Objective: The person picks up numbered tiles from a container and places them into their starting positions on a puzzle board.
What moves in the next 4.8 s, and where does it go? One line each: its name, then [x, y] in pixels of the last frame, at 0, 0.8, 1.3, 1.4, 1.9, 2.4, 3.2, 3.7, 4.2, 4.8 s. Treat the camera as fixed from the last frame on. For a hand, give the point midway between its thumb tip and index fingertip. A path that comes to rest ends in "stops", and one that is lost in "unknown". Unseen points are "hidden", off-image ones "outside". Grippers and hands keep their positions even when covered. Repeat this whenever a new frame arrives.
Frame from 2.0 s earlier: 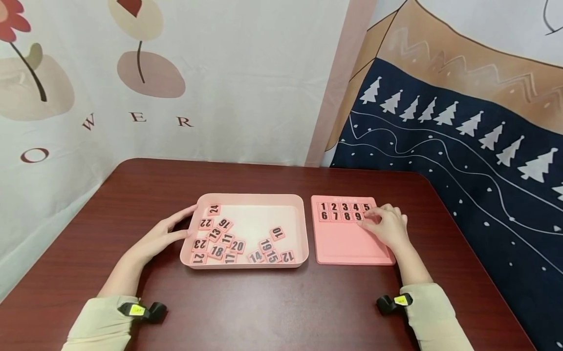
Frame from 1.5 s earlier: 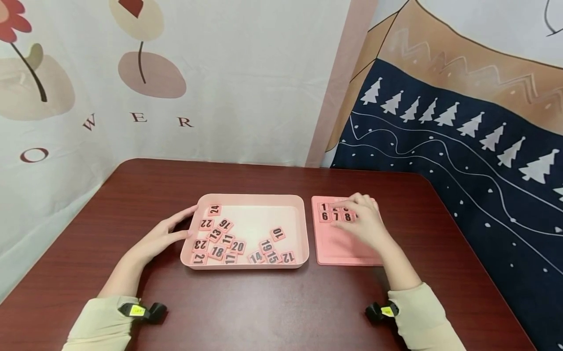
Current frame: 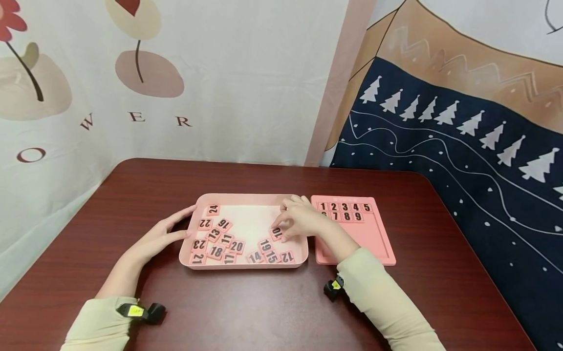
pink number 10 tile: [276, 233] [281, 227] [301, 224] [306, 223] [346, 216] [370, 212] [371, 217] stops
right hand: [268, 236] [273, 230] [292, 228] [299, 226] [339, 218] [363, 215] [366, 219] [367, 221] [365, 217] [312, 217]

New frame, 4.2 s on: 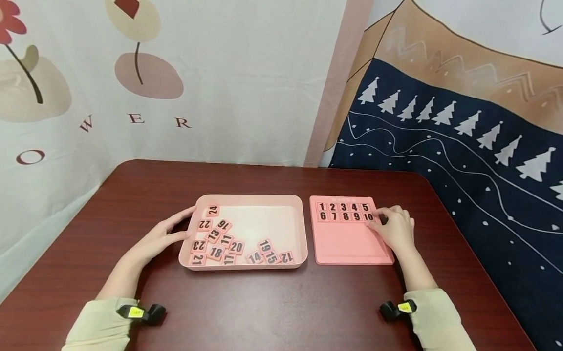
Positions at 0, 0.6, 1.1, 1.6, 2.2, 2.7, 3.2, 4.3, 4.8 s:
pink number 11 tile: [226, 240] [226, 240] [226, 240] [226, 240] [226, 240] [226, 239] [226, 239] [267, 220] [311, 216]
right hand: [364, 217] [312, 217] [267, 233] [232, 239] [216, 242] [214, 243] [218, 244] [261, 223] [303, 219]

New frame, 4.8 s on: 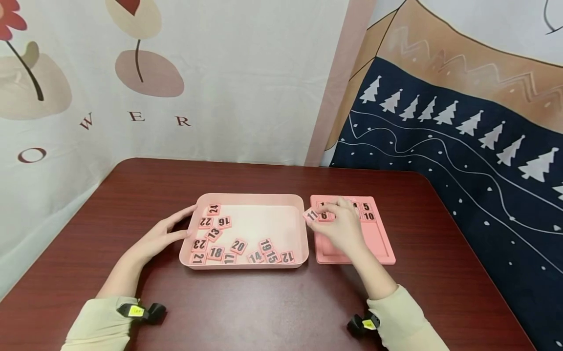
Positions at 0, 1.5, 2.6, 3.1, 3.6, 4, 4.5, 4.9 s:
pink number 11 tile: [312, 215] [329, 230] [326, 226] stops
right hand: [304, 218] [322, 233] [302, 224] [263, 227] [238, 225] [231, 227] [232, 229] [234, 234]

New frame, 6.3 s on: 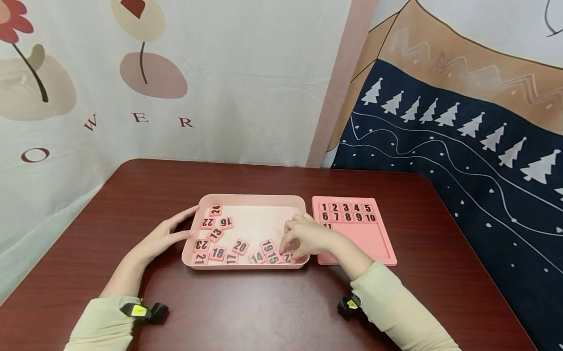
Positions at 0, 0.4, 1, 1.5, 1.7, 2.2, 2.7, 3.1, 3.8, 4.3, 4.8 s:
pink number 12 tile: [289, 257] [289, 258] [296, 257] [294, 245] [296, 239] [302, 236] [312, 231] [337, 233] [341, 242] stops
right hand: [280, 259] [281, 260] [287, 251] [290, 240] [293, 236] [301, 234] [312, 232] [337, 234] [341, 242] stops

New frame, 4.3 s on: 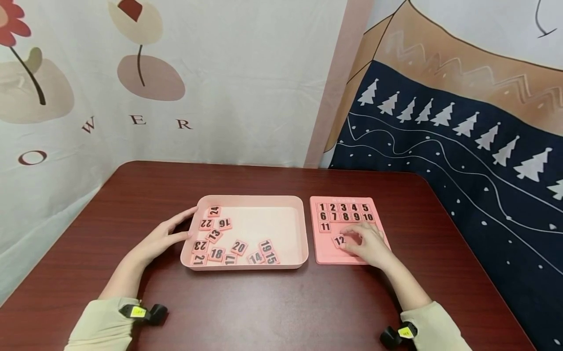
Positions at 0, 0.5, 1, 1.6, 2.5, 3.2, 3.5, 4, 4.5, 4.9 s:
pink number 12 tile: [340, 241] [341, 240] [340, 235] [337, 233] [337, 227] stops
right hand: [334, 241] [335, 241] [335, 234] [335, 235] [325, 224] [270, 228] [249, 232] [217, 234] [205, 237] [207, 239]

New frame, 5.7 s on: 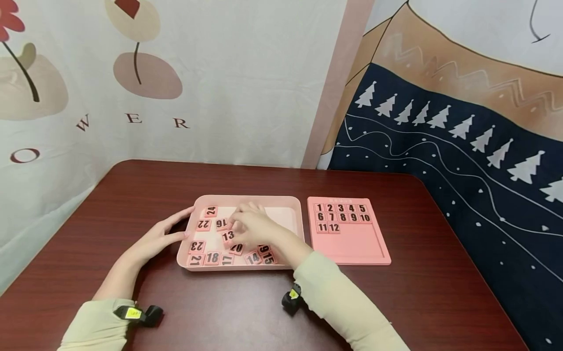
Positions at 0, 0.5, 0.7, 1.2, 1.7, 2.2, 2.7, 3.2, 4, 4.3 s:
pink number 13 tile: [228, 235] [261, 231] [275, 229] [316, 223] [343, 225] [349, 228] stops
right hand: [219, 239] [253, 232] [268, 231] [309, 225] [336, 227] [342, 229] [339, 228] [335, 224] [264, 240] [248, 253]

